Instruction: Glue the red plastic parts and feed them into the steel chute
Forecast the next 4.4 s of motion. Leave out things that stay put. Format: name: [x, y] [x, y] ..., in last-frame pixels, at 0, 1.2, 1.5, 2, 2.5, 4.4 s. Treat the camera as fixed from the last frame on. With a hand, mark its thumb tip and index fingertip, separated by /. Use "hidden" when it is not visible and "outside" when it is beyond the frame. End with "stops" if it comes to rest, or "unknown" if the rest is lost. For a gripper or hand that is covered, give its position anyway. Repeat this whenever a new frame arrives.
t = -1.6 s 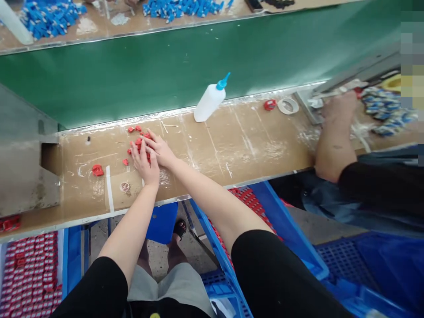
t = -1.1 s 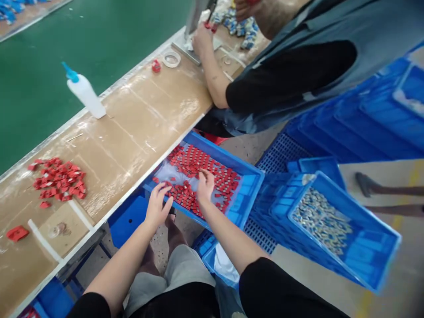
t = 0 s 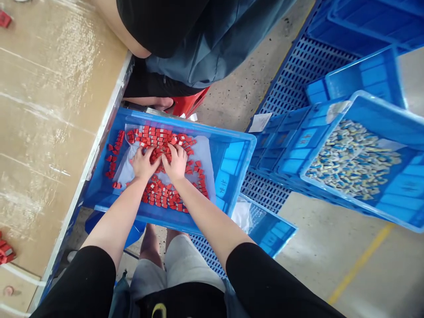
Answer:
handful of red plastic parts: hidden hidden [154, 164] [135, 162] outside hidden
handful of red plastic parts: hidden hidden [175, 168] [187, 165] [34, 242] hidden
left hand: [160, 159]/[154, 148] [158, 173]/[158, 159] [155, 173]/[159, 163] [145, 167]/[143, 160] outside [149, 186]/[138, 180]
right hand: [164, 155]/[169, 144] [171, 175]/[170, 163] [173, 174]/[170, 165] [180, 167]/[185, 160] [21, 250]/[19, 238] [165, 188]/[164, 187]

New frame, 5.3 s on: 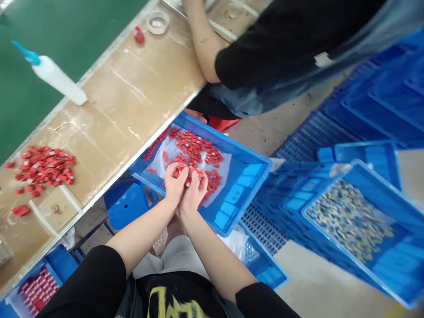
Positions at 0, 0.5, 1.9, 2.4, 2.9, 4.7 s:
small stack of red plastic parts: [21, 210] [21, 210] [21, 210] [21, 210] [21, 210] [12, 207]
double handful of red plastic parts: [187, 174] [64, 158] hidden hidden hidden hidden
left hand: [186, 169]/[185, 168] [58, 154]/[59, 155] unknown
right hand: [195, 173]/[196, 172] [66, 151]/[72, 148] [88, 162]/[87, 158] [88, 162]/[86, 156] [91, 163]/[92, 158] unknown

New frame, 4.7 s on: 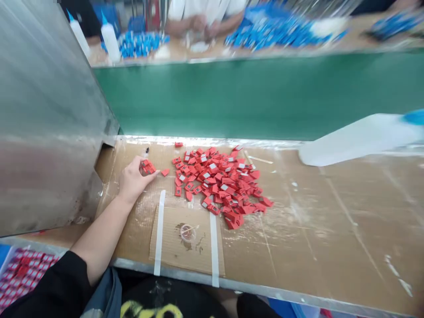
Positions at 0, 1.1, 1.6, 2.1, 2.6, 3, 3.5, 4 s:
small stack of red plastic parts: [147, 167] hidden hidden [142, 179] [139, 163] [134, 158] [167, 175] [172, 181]

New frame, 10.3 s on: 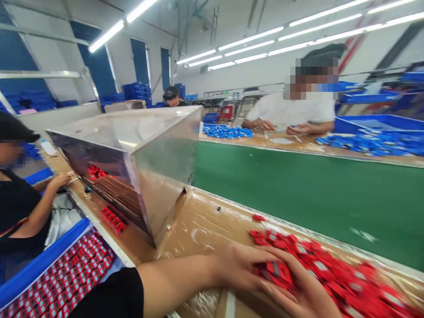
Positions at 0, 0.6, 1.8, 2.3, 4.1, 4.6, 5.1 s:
small stack of red plastic parts: [277, 272] [252, 240] [273, 272] [263, 256] hidden hidden hidden
row of red plastic parts: [114, 220] [114, 220] [114, 220] [114, 220] [114, 220] [115, 224] [127, 234]
left hand: [284, 296]/[284, 270] [274, 264]/[262, 238] [301, 304]/[286, 288] [280, 278]/[265, 268] [108, 232]/[110, 233] [117, 236]/[113, 214] [129, 243]/[122, 222]

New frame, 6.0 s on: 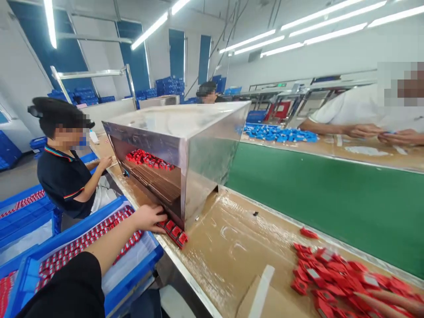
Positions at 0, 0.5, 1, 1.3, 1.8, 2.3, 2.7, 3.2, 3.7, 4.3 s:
small stack of red plastic parts: hidden hidden hidden [167, 237] [284, 233] [288, 247] [300, 259] [306, 267] [316, 280] [322, 289]
wooden glue swab: outside outside outside outside outside outside outside outside outside [338, 299]
left hand: [164, 234]/[164, 220] [166, 238]/[166, 222] [161, 234]/[160, 224] [161, 216]/[175, 223] [307, 239]/[297, 236] [303, 254]/[297, 248] [332, 284]/[310, 255] [329, 289]/[311, 262] [333, 303]/[316, 269] [335, 309]/[320, 274]

